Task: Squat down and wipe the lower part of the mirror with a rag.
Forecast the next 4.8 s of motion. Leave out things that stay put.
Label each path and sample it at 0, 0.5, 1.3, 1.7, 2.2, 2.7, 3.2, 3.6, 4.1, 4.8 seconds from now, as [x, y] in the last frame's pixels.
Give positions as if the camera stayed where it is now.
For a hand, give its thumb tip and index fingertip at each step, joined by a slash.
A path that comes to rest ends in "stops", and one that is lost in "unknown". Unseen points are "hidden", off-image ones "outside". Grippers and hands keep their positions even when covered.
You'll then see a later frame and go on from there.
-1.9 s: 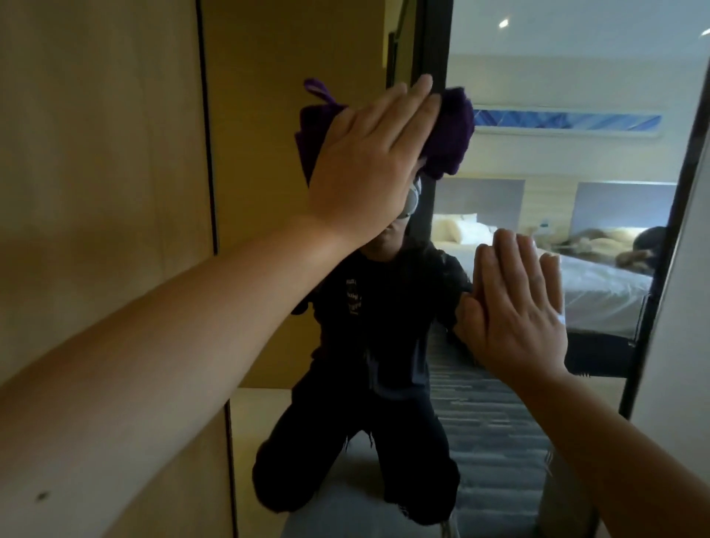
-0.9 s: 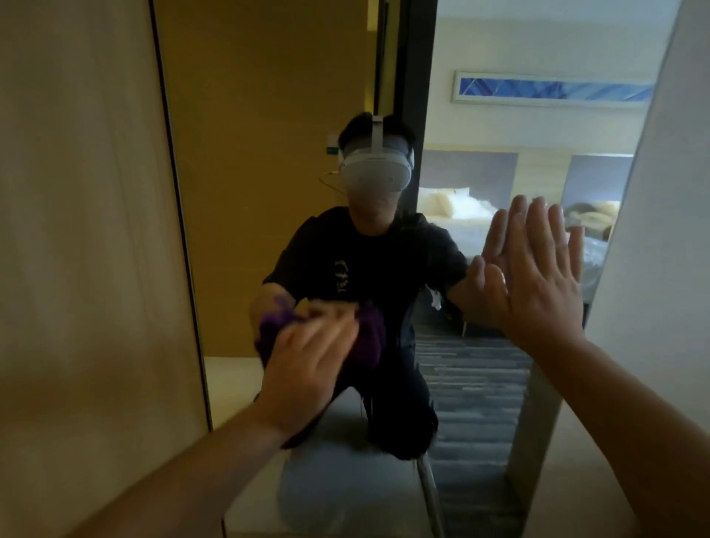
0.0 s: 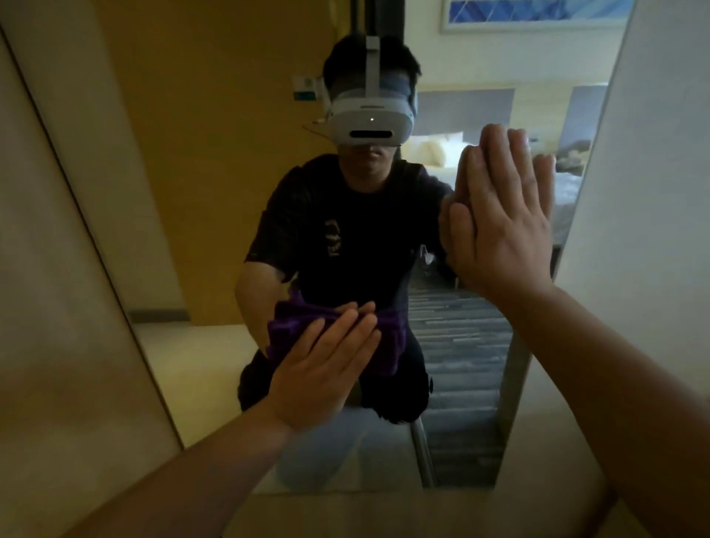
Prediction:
purple rag: [335, 342] [348, 250] [418, 180] [408, 329] [450, 185] [535, 89] [480, 295] [435, 353] [202, 376] [190, 336]
left hand: [350, 351]/[374, 321] [371, 259]/[388, 218] [454, 199]/[467, 141] [423, 340]/[450, 313] [476, 200]/[496, 150] [569, 111]/[601, 49] [502, 327]/[533, 289] [456, 371]/[477, 345] [222, 378]/[240, 342] [212, 337]/[220, 315]
right hand: [461, 194]/[481, 141] [502, 201]/[530, 144] [514, 197]/[535, 146] [526, 195]/[537, 144] [585, 181]/[624, 129] [586, 182]/[617, 133] [592, 180]/[621, 132] [594, 180]/[623, 128] [368, 353]/[375, 301] [300, 367]/[301, 328]

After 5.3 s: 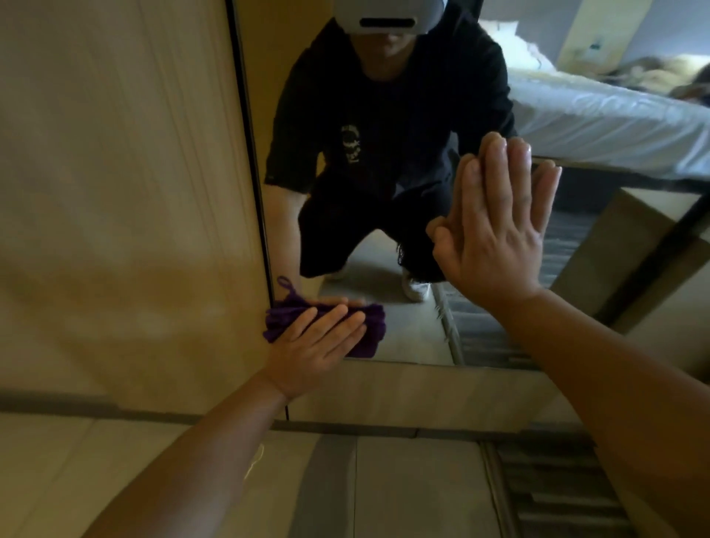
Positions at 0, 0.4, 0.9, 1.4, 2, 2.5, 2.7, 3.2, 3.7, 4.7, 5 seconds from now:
purple rag: [326, 331] [347, 274] [420, 248] [378, 337] [568, 116] [460, 324] [443, 347] [614, 166] [553, 280] outside [682, 223]
left hand: [337, 333]/[362, 313] [362, 259]/[377, 232] [440, 260]/[473, 230] [382, 346]/[416, 327] [588, 127]/[635, 90] [463, 332]/[500, 315] [447, 358]/[481, 342] [634, 170]/[689, 129] [565, 296]/[597, 269] outside [697, 244]/outside
right hand: [443, 216]/[479, 153] [524, 215]/[551, 140] [549, 203]/[583, 144] [554, 200]/[590, 138] [607, 226]/[667, 165] [614, 218]/[661, 169] [617, 218]/[670, 165] [680, 223]/outside [695, 218]/outside outside outside

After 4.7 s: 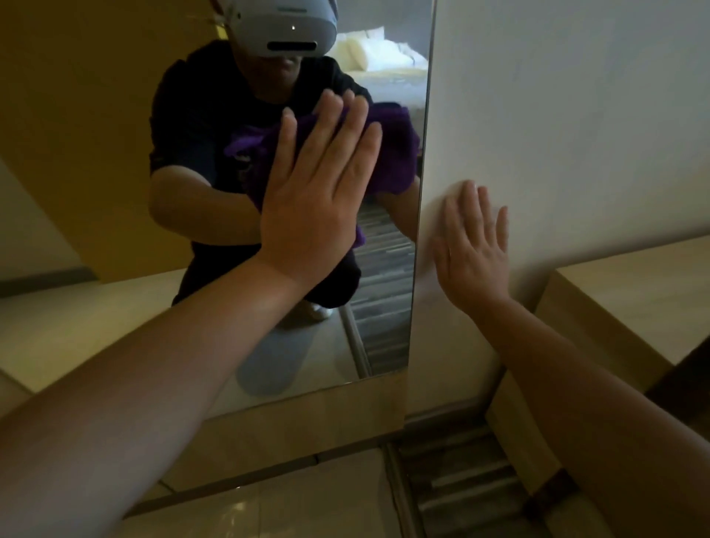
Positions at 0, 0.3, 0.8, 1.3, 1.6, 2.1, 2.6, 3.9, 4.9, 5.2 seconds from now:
purple rag: [331, 158] [364, 240] [363, 377] [251, 370] [120, 407] [112, 424] [161, 433] [217, 420] [286, 405] [298, 374]
left hand: [350, 162]/[366, 121] [386, 253]/[404, 216] [367, 389]/[392, 366] [254, 382]/[277, 344] [135, 410]/[133, 375] [123, 420]/[73, 413] [184, 437]/[124, 427] [217, 428]/[244, 396] [296, 414]/[317, 391] [308, 379]/[330, 356]
right hand: [438, 235]/[454, 190] [439, 233]/[457, 192] [437, 233]/[453, 197] [383, 279]/[397, 231] [245, 378]/[225, 344] [249, 346]/[216, 326] [243, 352]/[208, 328] [288, 326]/[262, 297] [353, 300]/[345, 265] [373, 302]/[361, 264]

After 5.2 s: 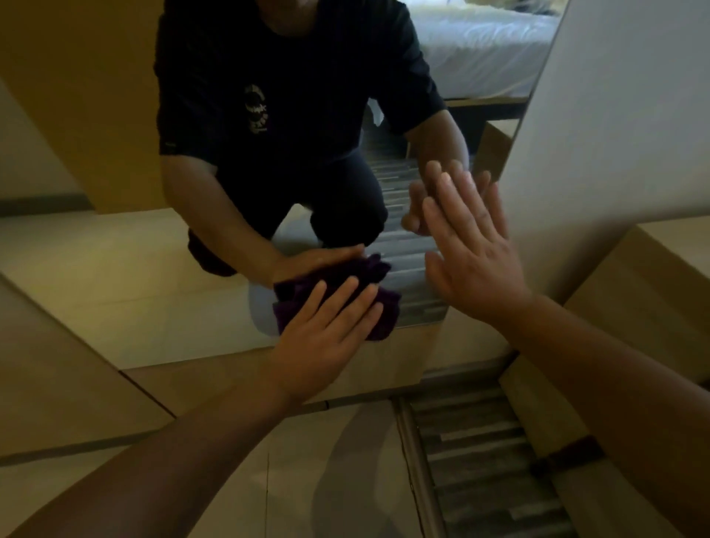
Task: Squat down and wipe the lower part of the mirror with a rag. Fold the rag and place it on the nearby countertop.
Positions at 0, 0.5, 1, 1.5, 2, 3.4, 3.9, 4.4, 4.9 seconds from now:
purple rag: [337, 312] [374, 330] [395, 340] [404, 321] [291, 335] hidden hidden hidden outside
left hand: [348, 318]/[374, 295] [385, 342]/[407, 321] [407, 348]/[429, 325] [417, 335]/[441, 313] [304, 356]/[332, 331] unknown
right hand: [433, 237]/[431, 188] [439, 211]/[447, 168] [447, 215]/[444, 168] [446, 212]/[447, 165] [443, 233]/[437, 174] unknown

